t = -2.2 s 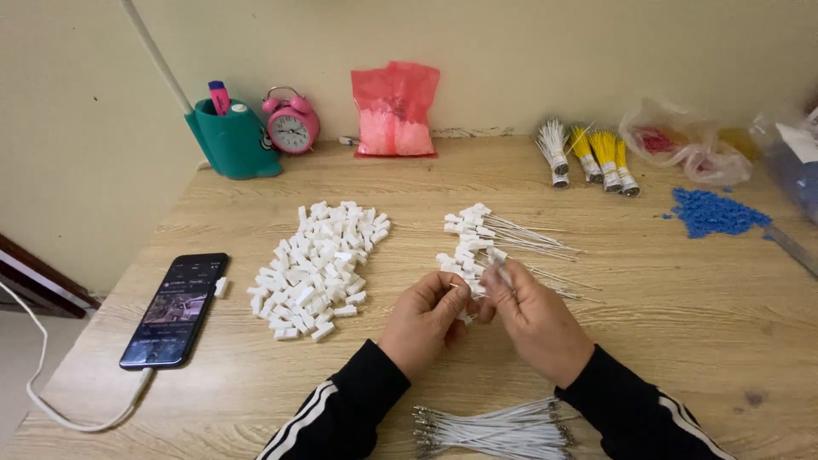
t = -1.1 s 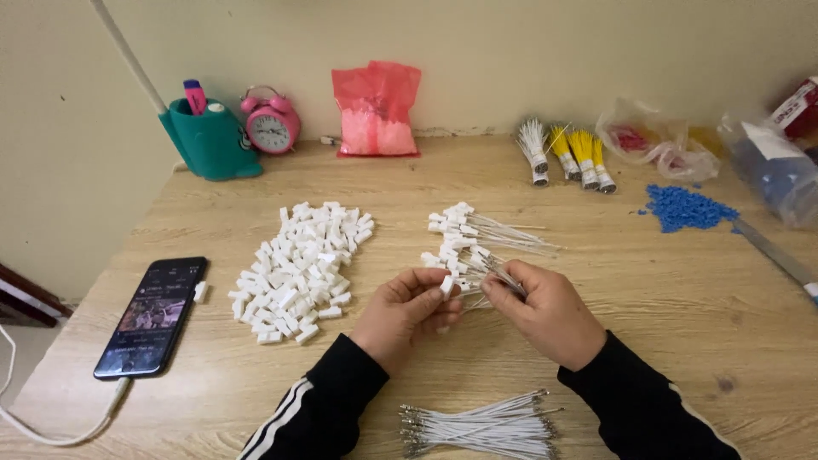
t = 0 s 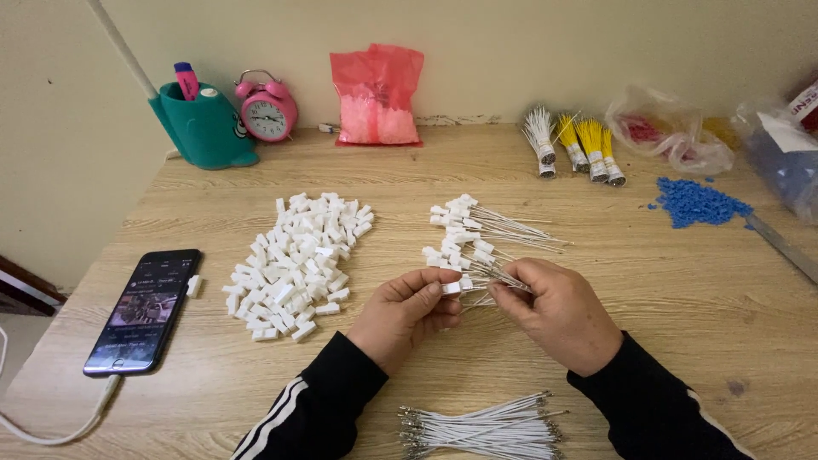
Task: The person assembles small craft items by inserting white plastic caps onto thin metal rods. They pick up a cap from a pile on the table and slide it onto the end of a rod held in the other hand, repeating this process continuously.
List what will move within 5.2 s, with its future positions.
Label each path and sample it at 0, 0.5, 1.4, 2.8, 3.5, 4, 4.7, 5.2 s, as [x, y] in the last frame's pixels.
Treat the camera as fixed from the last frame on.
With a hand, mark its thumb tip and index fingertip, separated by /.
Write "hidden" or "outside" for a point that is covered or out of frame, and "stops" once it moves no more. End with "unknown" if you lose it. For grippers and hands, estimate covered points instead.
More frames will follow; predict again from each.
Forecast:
small bunch of thin white wires: [506, 279] [502, 286] [494, 296] [505, 271] [500, 278] [498, 288] [505, 282] [519, 272]
white plastic cap: [451, 287] [457, 292] [461, 294] [446, 322] hidden hidden hidden hidden
left hand: [441, 286]/[457, 278] [447, 289]/[463, 281] [451, 291]/[464, 284] [369, 290]/[364, 283] [453, 274]/[455, 282] [453, 277]/[454, 294] [450, 279]/[452, 289] [441, 282]/[447, 264]
right hand: [498, 291]/[498, 285] [491, 297]/[490, 293] [485, 307]/[485, 295] [496, 281]/[503, 295] [486, 285]/[480, 294] [480, 294]/[478, 300] [483, 294]/[481, 292] [498, 280]/[504, 297]

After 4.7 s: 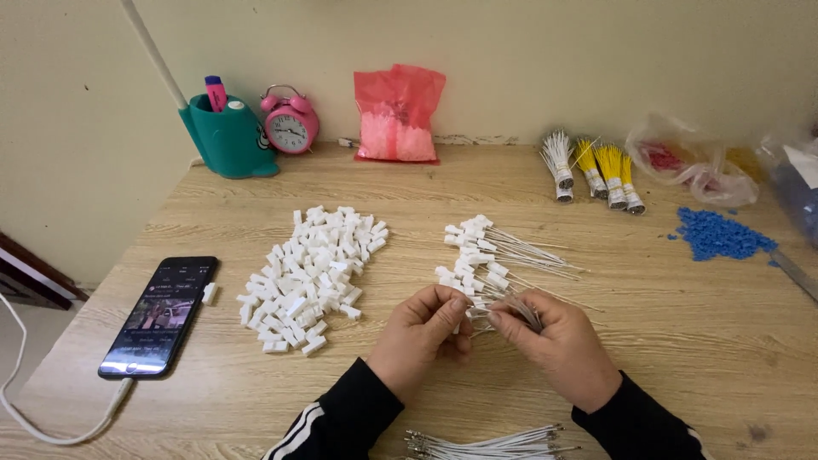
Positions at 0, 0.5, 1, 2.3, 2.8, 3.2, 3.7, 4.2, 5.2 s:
small bunch of thin white wires: [518, 307] [532, 298] [546, 298] [518, 311] [524, 312] [522, 317] [512, 320] [505, 318] [527, 285]
white plastic cap: hidden [456, 302] [459, 306] [464, 305] [465, 307] [474, 312] [475, 314] [476, 315] [454, 346]
left hand: [462, 301]/[463, 312] [452, 303]/[460, 285] [449, 296]/[457, 286] [451, 306]/[456, 292] [453, 308]/[460, 294] [464, 318]/[472, 300] [462, 312]/[470, 300] [463, 307]/[470, 299] [416, 292]/[412, 283]
right hand: [495, 318]/[492, 316] [511, 305]/[517, 323] [527, 306]/[515, 312] [502, 321]/[502, 323] [509, 317]/[521, 330] [512, 323]/[510, 322] [504, 326]/[501, 328] [499, 327]/[498, 320] [516, 285]/[501, 304]

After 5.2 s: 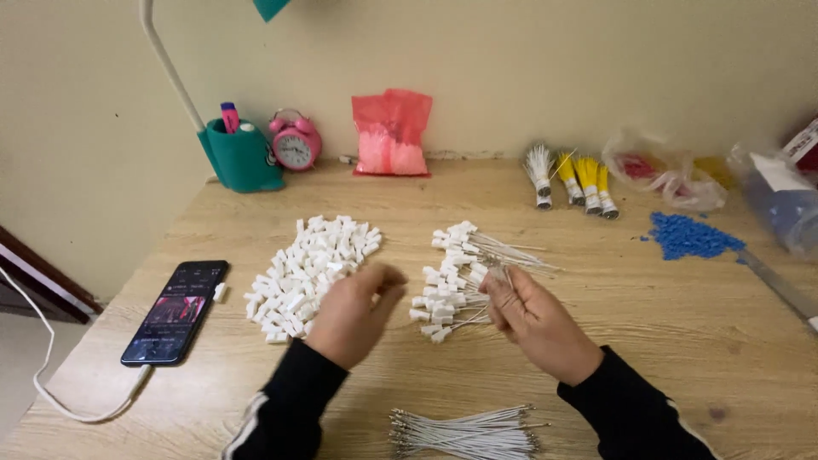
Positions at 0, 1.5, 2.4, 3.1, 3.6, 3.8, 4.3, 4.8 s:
small bunch of thin white wires: [504, 279] [505, 301] [495, 316] [496, 287] [510, 276] [507, 289] [512, 273] [510, 300]
white plastic cap: hidden [451, 295] [464, 304] [465, 329] [466, 347] [466, 347] hidden hidden
left hand: [408, 290]/[405, 282] [441, 288]/[449, 281] [455, 296]/[457, 297] [362, 296]/[352, 288] [348, 294]/[343, 296] [356, 296]/[351, 287] [482, 361]/[488, 358] [469, 313]/[476, 293]
right hand: [494, 278]/[482, 297] [488, 310]/[486, 310] [477, 321]/[481, 307] [493, 293]/[487, 290] [506, 287]/[504, 287] [497, 293]/[494, 295] [511, 282]/[508, 295] [493, 300]/[490, 310]

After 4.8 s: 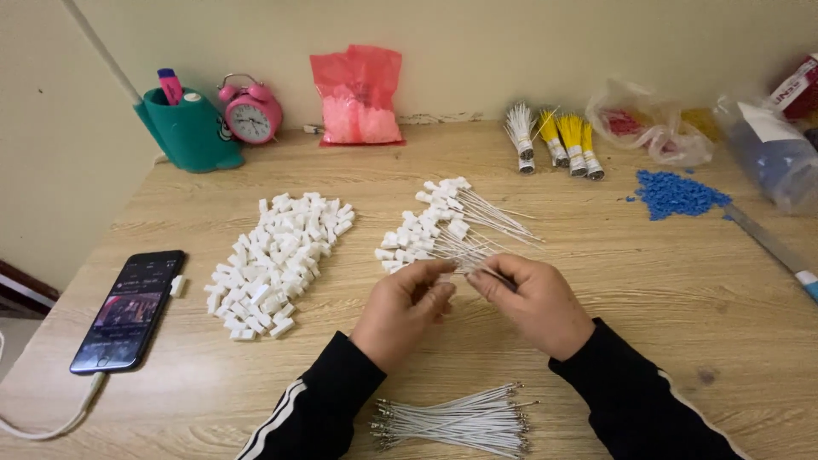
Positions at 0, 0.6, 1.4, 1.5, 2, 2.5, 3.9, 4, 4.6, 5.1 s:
small bunch of thin white wires: [492, 273] [480, 287] [483, 278] [481, 280] [485, 279] [490, 276] [492, 285] [492, 286] [487, 293] [483, 291]
white plastic cap: hidden hidden hidden hidden hidden [434, 277] [433, 284] [432, 284] [439, 290] [446, 289]
left hand: [449, 289]/[456, 267] [443, 288]/[448, 282] [440, 284]/[448, 284] [441, 282]/[448, 284] [437, 281]/[446, 272] [426, 279]/[437, 268] [421, 273]/[437, 274] [421, 273]/[436, 273] [426, 276]/[441, 277] [436, 274]/[448, 275]
right hand: [473, 274]/[471, 284] [466, 290]/[457, 291] [470, 278]/[463, 286] [467, 281]/[460, 286] [469, 289]/[466, 285] [479, 283]/[484, 278] [478, 293]/[479, 286] [477, 295]/[478, 289] [474, 304]/[471, 293] [467, 300]/[468, 292]

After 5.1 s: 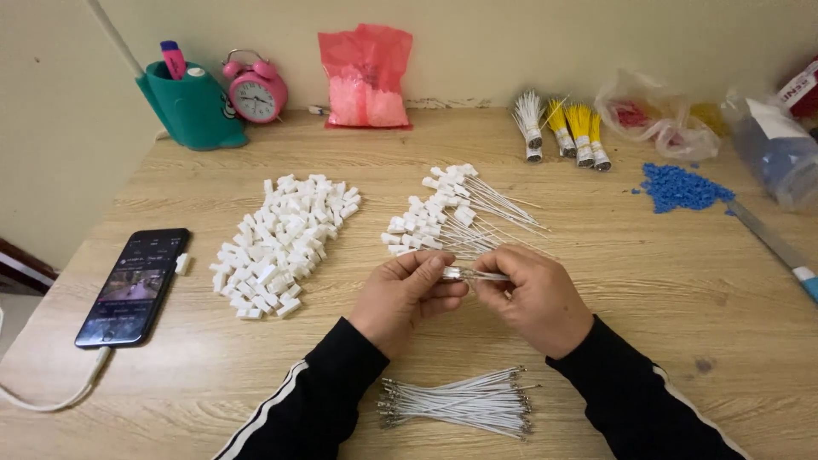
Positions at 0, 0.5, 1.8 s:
small bunch of thin white wires: [488, 275] [463, 258] [472, 268]
white plastic cap: [451, 272] [430, 265] hidden
left hand: [442, 257]/[453, 258] [412, 253]/[407, 236] [436, 263]/[437, 273]
right hand: [472, 284]/[473, 275] [460, 271]/[461, 262] [454, 274]/[461, 286]

